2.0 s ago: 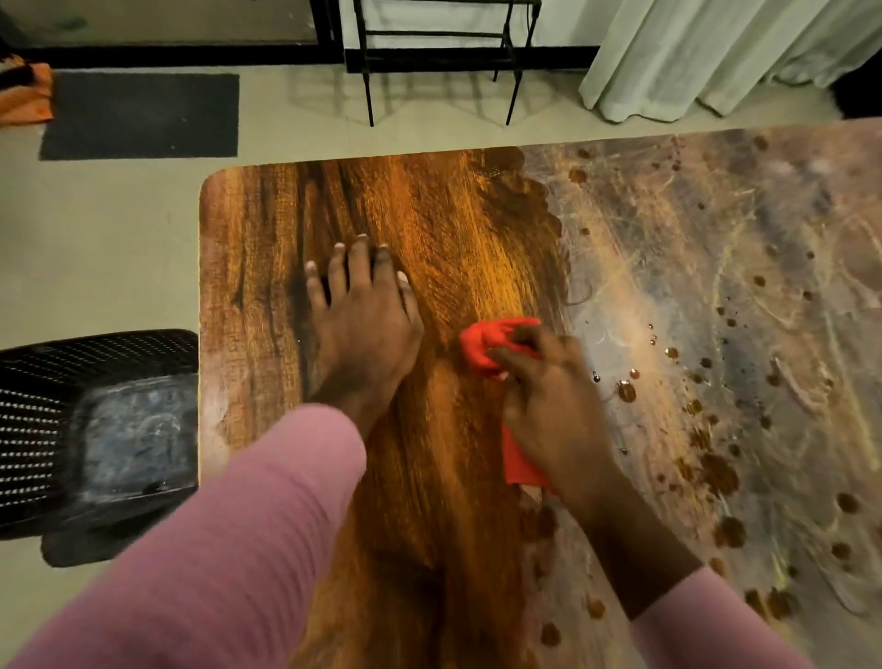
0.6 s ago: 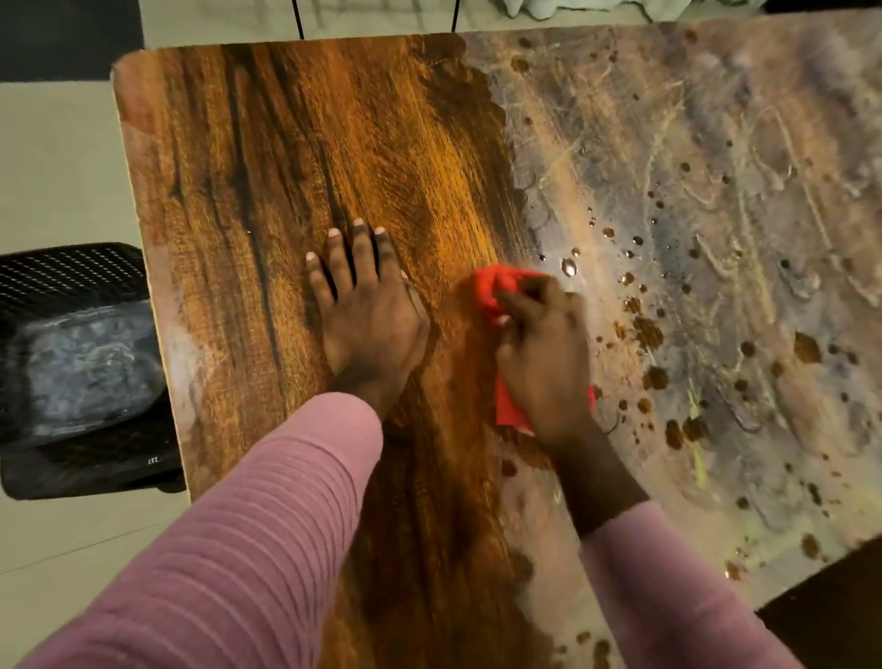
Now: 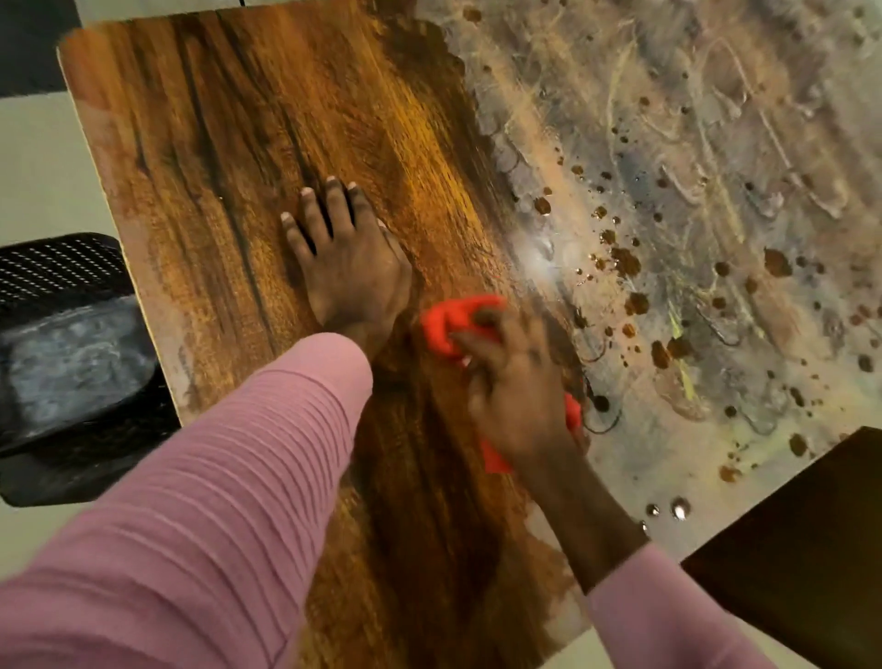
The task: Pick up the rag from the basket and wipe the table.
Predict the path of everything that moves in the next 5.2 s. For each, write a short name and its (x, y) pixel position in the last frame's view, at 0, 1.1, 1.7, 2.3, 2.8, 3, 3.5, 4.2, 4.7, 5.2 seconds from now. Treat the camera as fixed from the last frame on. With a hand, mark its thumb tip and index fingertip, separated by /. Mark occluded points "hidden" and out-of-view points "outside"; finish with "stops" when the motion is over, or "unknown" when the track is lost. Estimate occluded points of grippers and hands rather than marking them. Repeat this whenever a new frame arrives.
red rag: (482, 359) (545, 541) (595, 632) (680, 555) (702, 498) (644, 452) (644, 403) (613, 407) (573, 348) (550, 249)
left hand: (378, 228)/(348, 189) (440, 383)/(413, 329) (439, 383)/(413, 331) (442, 383)/(413, 332) (441, 358)/(400, 315) (441, 357)/(399, 313) (440, 358)/(401, 318) (457, 266)/(418, 231) stops
right hand: (478, 357)/(454, 327) (549, 562)/(512, 516) (605, 648)/(566, 610) (682, 564)/(656, 521) (704, 507)/(679, 464) (634, 458)/(614, 416) (633, 405)/(619, 371) (615, 422)/(590, 388) (576, 360)/(541, 329) (544, 254)/(524, 223)

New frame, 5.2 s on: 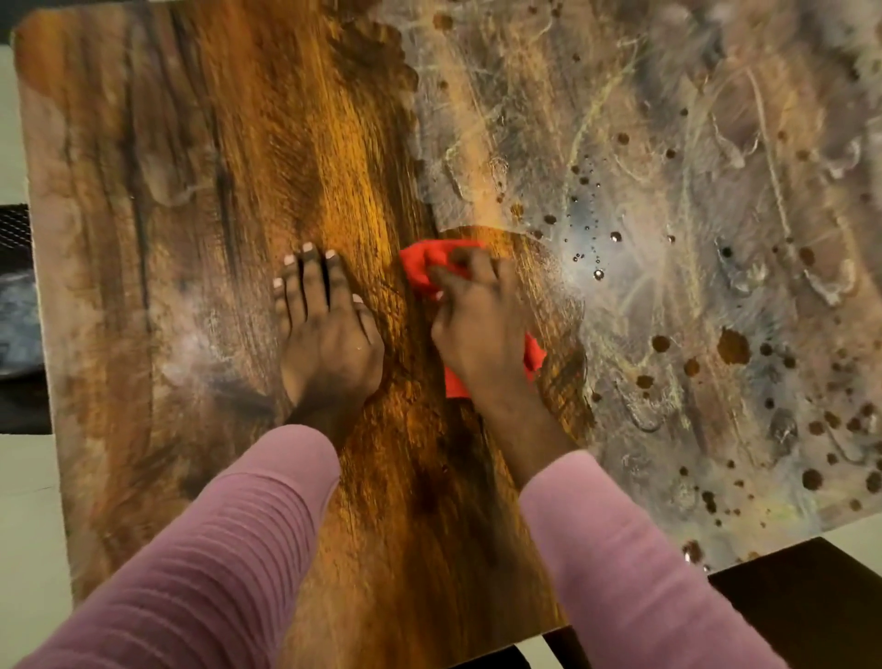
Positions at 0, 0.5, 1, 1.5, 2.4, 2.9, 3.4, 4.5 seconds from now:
red rag: (455, 295) (471, 221) (503, 187) (502, 183) (407, 80) (435, 36) (456, 32) (516, 61)
left hand: (352, 297)/(322, 251) (353, 295)/(324, 249) (314, 178)/(291, 144) (319, 172)/(289, 130) (322, 167)/(291, 129) (322, 168)/(290, 133) (320, 160)/(293, 127) (457, 116)/(435, 89)
right hand: (446, 300)/(432, 263) (461, 222)/(454, 190) (494, 174)/(494, 149) (501, 177)/(494, 136) (393, 70)/(383, 41) (431, 24)/outside (457, 16)/outside (522, 40)/(508, 15)

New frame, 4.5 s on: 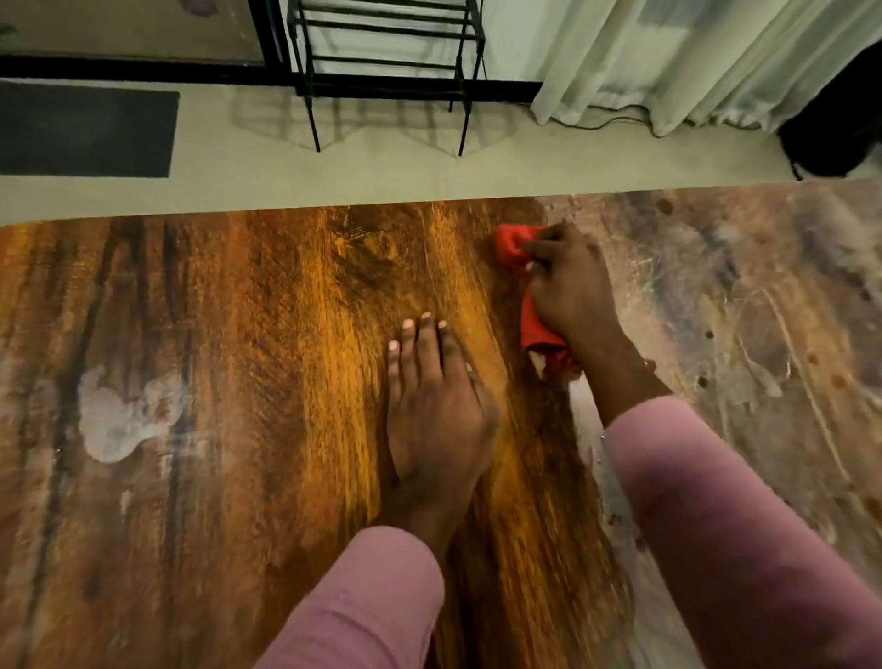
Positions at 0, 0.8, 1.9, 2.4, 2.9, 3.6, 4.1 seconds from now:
red rag: (532, 279) (569, 241) (612, 320) (617, 391) (598, 461) (651, 487) (646, 549)
right hand: (538, 263)/(523, 236) (569, 219)/(566, 195) (620, 299)/(609, 272) (622, 378)/(606, 348) (597, 457)/(575, 423) (654, 476)/(634, 435) (652, 552)/(620, 506)

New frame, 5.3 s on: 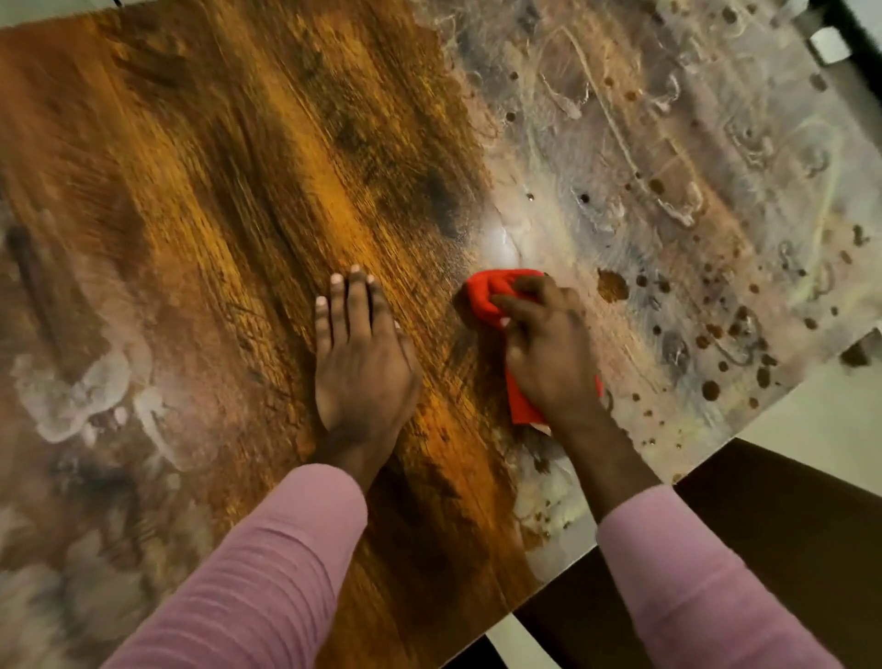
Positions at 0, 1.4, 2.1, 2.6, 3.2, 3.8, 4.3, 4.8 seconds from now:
red rag: (515, 327) (602, 559) (601, 479) (627, 445) (649, 451) (651, 457) (657, 452) (615, 382)
left hand: (398, 326)/(367, 279) (433, 431)/(397, 379) (438, 435)/(400, 385) (487, 403)/(441, 365) (492, 366)/(442, 337) stops
right hand: (515, 327)/(494, 294) (608, 574)/(574, 539) (603, 477)/(580, 444) (624, 450)/(601, 414) (651, 467)/(624, 437) (655, 474)/(626, 447) (658, 469)/(631, 442) (610, 391)/(583, 365)

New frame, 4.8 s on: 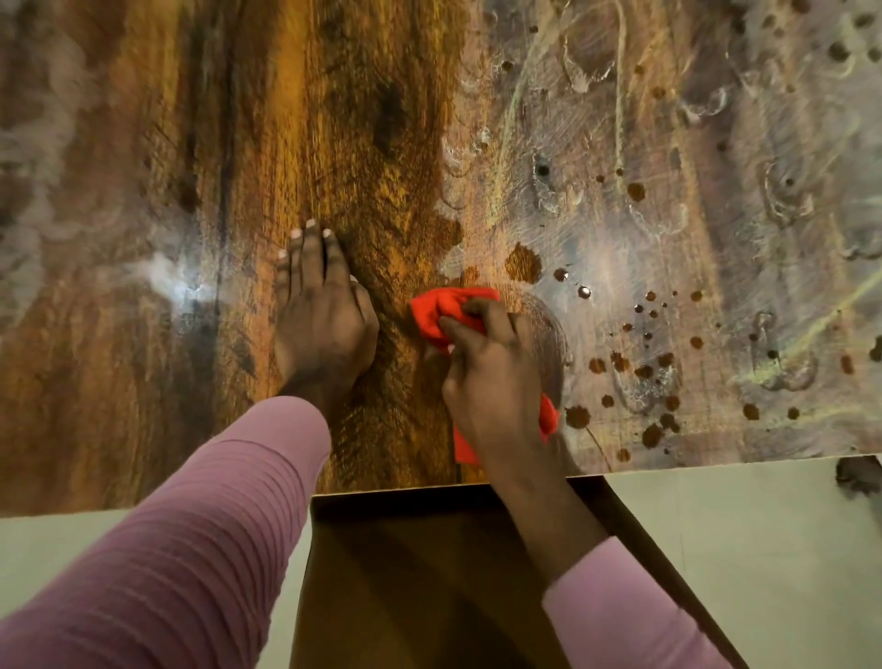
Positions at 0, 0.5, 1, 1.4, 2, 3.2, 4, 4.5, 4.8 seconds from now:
red rag: (466, 349) (464, 280) (489, 226) (505, 249) (519, 178) (530, 70) (487, 1) outside outside
left hand: (350, 276)/(320, 228) (351, 277)/(321, 227) (353, 272)/(322, 227) (351, 274)/(323, 236) (390, 143)/(365, 100) (399, 107)/(366, 68) (403, 104)/(374, 62) (460, 32)/outside (461, 25)/outside
right hand: (454, 354)/(441, 318) (457, 279)/(446, 244) (488, 222)/(485, 187) (513, 238)/(502, 203) (529, 167)/(522, 128) (536, 51)/(528, 21) outside outside outside

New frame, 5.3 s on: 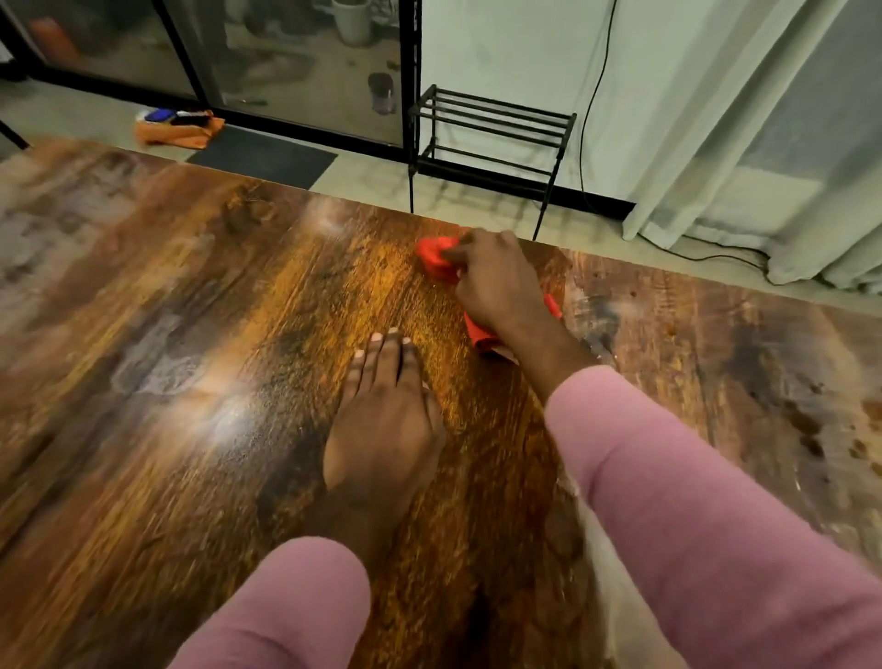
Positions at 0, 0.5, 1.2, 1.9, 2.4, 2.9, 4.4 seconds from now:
red rag: (466, 281) (487, 264) (564, 311) (599, 365) (568, 418) (555, 470) outside
left hand: (429, 374)/(406, 322) (428, 375)/(405, 326) (430, 387)/(405, 339) (428, 385)/(403, 345) (426, 386)/(404, 345) (515, 487)/(499, 415) (477, 581)/(466, 492)
right hand: (456, 272)/(452, 241) (481, 254)/(482, 227) (571, 299)/(556, 273) (604, 348)/(579, 320) (572, 406)/(549, 366) (555, 456)/(540, 412) (604, 665)/(591, 585)

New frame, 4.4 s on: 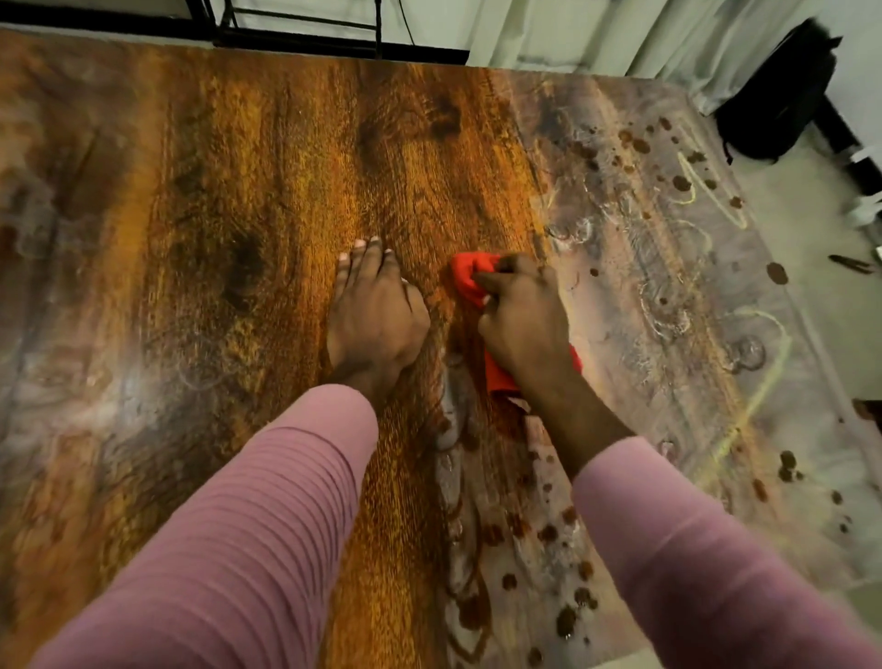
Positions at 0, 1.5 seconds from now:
red rag: (491, 309) (533, 483)
left hand: (405, 276)/(382, 244) (390, 445)/(370, 388)
right hand: (492, 301)/(476, 268) (533, 483)/(508, 440)

